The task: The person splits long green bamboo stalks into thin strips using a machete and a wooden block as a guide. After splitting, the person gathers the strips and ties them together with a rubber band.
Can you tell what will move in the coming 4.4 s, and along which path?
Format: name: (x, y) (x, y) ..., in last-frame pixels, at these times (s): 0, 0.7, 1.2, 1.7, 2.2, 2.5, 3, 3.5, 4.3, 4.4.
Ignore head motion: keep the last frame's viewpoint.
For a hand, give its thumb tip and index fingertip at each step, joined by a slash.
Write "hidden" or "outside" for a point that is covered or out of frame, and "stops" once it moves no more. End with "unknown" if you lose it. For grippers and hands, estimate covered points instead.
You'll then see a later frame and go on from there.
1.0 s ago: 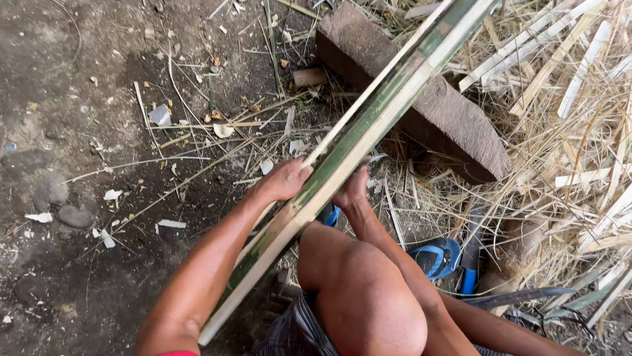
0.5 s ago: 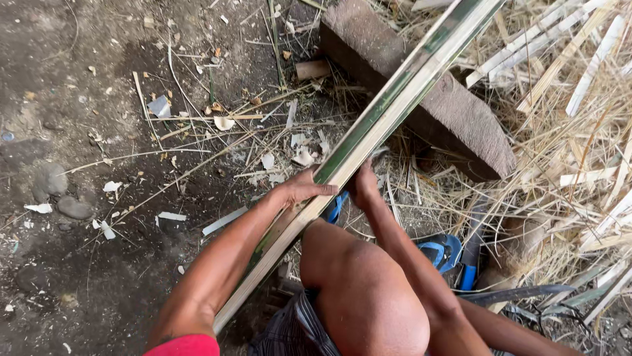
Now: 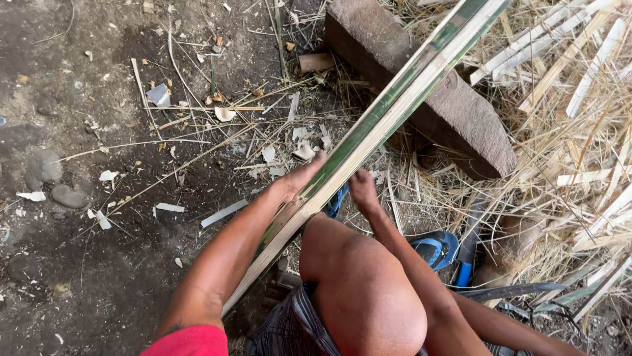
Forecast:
bundle of green bamboo strips: (367, 136) (370, 131) (372, 134) (367, 128) (364, 130) (357, 139) (359, 142) (352, 140) (373, 119) (376, 117)
black rubber band: hidden (352, 200) (335, 179) (320, 160) (327, 168) (335, 173) (335, 173) (327, 166) (336, 160) (336, 163)
left hand: (322, 159)/(326, 164) (322, 153)/(331, 163) (325, 163)/(333, 169) (316, 166)/(322, 160) (318, 160)/(320, 159) (324, 162)/(326, 160) (326, 155)/(325, 153) (298, 125)/(303, 128) (319, 159)/(333, 160) (321, 149)/(331, 151)
right hand: (351, 172)/(347, 172) (360, 198)/(362, 200) (343, 184)/(341, 187) (348, 162)/(349, 165) (298, 144)/(298, 143) (357, 91)/(353, 88) (339, 192)/(337, 196) (361, 182)/(363, 203) (330, 130)/(330, 129) (324, 128)/(327, 126)

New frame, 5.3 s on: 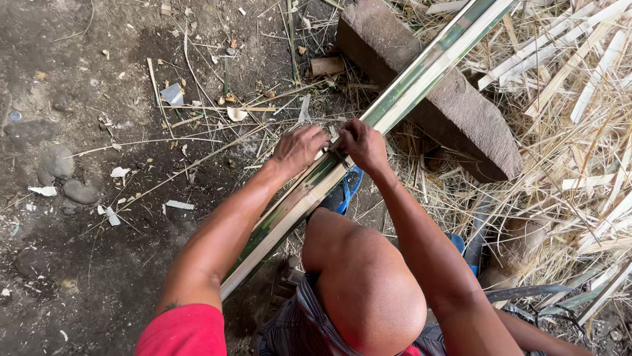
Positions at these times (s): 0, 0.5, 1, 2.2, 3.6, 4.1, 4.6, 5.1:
bundle of green bamboo strips: (375, 121) (372, 128) (368, 132) (371, 128) (375, 124) (365, 128) (364, 134) (462, 55)
left hand: (321, 141)/(325, 137) (334, 145)/(335, 155) (314, 141)/(320, 147) (325, 150)/(324, 142) (324, 161)/(326, 158) (323, 153)/(327, 153) (320, 139)/(320, 137) (446, 91)/(456, 31)
right hand: (341, 132)/(343, 137) (329, 151)/(342, 157) (341, 166)/(337, 170) (336, 150)/(340, 142) (340, 154)/(348, 128) (330, 158)/(337, 155) (367, 193)/(371, 191) (466, 79)/(461, 84)

